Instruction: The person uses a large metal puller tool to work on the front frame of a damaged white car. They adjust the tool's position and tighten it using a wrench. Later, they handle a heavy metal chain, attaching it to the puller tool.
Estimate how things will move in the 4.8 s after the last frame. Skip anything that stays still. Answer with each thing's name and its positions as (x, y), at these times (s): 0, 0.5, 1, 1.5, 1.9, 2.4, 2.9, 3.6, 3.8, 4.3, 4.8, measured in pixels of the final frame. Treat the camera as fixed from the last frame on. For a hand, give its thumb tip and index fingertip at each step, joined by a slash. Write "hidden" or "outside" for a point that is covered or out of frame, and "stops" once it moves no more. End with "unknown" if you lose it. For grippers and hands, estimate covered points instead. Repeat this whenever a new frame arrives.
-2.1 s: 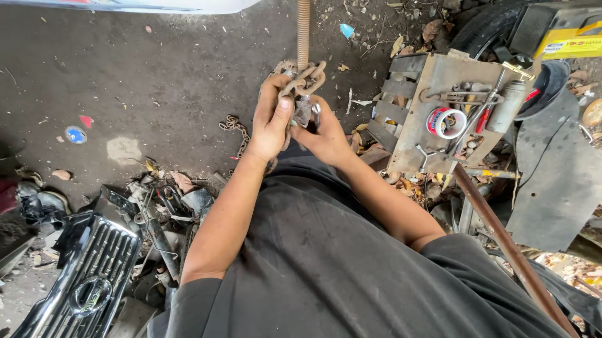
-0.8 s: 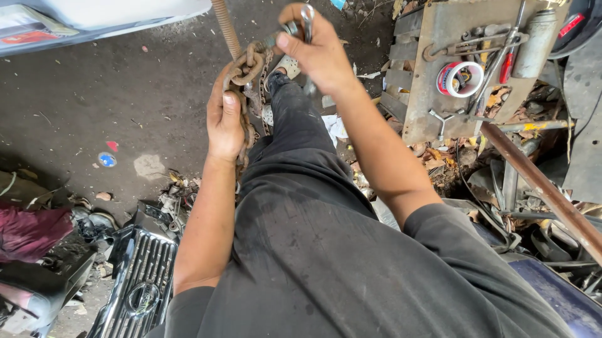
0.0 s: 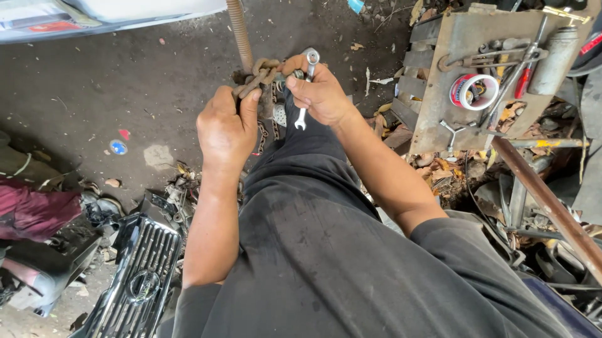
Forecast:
rusty metal chain: (258, 79) (259, 71) (266, 66) (271, 78) (267, 76) (272, 70) (266, 49) (329, 138) (316, 140) (308, 129) (314, 126)
large steel bolt with nut: (290, 77) (298, 78) (283, 80) (288, 75) (290, 71) (297, 70) (289, 51) (340, 119) (380, 113) (357, 110) (328, 107)
silver combination wrench: (307, 88) (329, 91) (297, 93) (315, 104) (317, 90) (333, 84) (328, 64) (369, 120) (416, 125) (341, 119) (355, 115)
left hand: (255, 91)/(236, 105) (257, 90)/(238, 107) (269, 95)/(250, 108) (279, 103)/(256, 117) (275, 98)/(255, 114) (277, 91)/(255, 106) (275, 72)/(251, 89) (351, 171)/(329, 162) (327, 160)/(316, 158) (312, 164)/(298, 163) (316, 132)/(318, 119)
right hand: (291, 79)/(287, 72) (301, 84)/(306, 74) (281, 83)/(283, 67) (296, 90)/(305, 69) (297, 81)/(302, 65) (306, 82)/(309, 67) (297, 66)/(299, 51) (353, 118)/(345, 111) (397, 114)/(393, 103) (329, 106)/(319, 108) (337, 99)/(341, 93)

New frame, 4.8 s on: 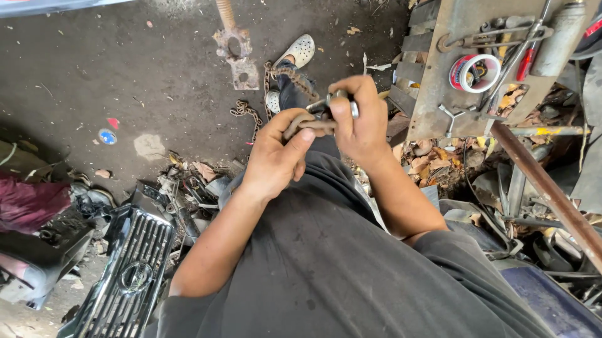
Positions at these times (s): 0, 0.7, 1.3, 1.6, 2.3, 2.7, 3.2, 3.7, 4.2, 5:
rusty metal chain: (309, 122) (336, 119) (302, 119) (283, 123) (276, 118) (277, 119) (275, 121) (263, 119) (263, 120) (266, 116)
large steel bolt with nut: (325, 101) (341, 96) (323, 134) (300, 141) (292, 133) (292, 137) (282, 136) (290, 124) stops
silver combination wrench: (353, 110) (373, 102) (368, 149) (341, 154) (332, 141) (324, 159) (319, 149) (324, 146) (322, 150) (330, 146)
left hand: (311, 129)/(313, 114) (335, 135)/(335, 151) (305, 149)/(301, 139) (285, 156)/(271, 149) (270, 143)/(266, 118) (272, 146)/(264, 118) (265, 145)/(267, 118) (252, 138)/(250, 115) (253, 140)/(252, 115) (242, 106)/(266, 109)
right hand: (333, 93)/(338, 86) (351, 94)/(357, 81) (340, 145)/(342, 127) (314, 154)/(314, 135) (300, 148)/(303, 123) (306, 148)/(306, 128) (296, 133)/(297, 156) (304, 139)/(304, 114) (300, 146)/(305, 121) (305, 145)/(308, 127)

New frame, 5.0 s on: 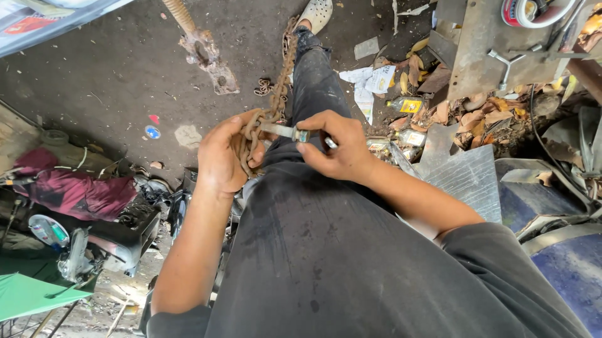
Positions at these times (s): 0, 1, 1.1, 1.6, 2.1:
rusty metal chain: (262, 120) (271, 111) (271, 110) (284, 109) (289, 80)
large steel bolt with nut: (283, 131) (276, 128) (273, 121) (274, 122) (306, 102)
silver combination wrench: (329, 143) (308, 154) (312, 139) (313, 124) hidden
left hand: (235, 116)/(262, 112) (263, 125)/(267, 101) (264, 125)/(268, 101) (275, 125)/(277, 104) (323, 133)/(284, 92)
right hand: (302, 145)/(303, 127) (290, 140)/(289, 122) (294, 131)/(291, 112) (289, 129)/(286, 122) (316, 87)/(296, 99)

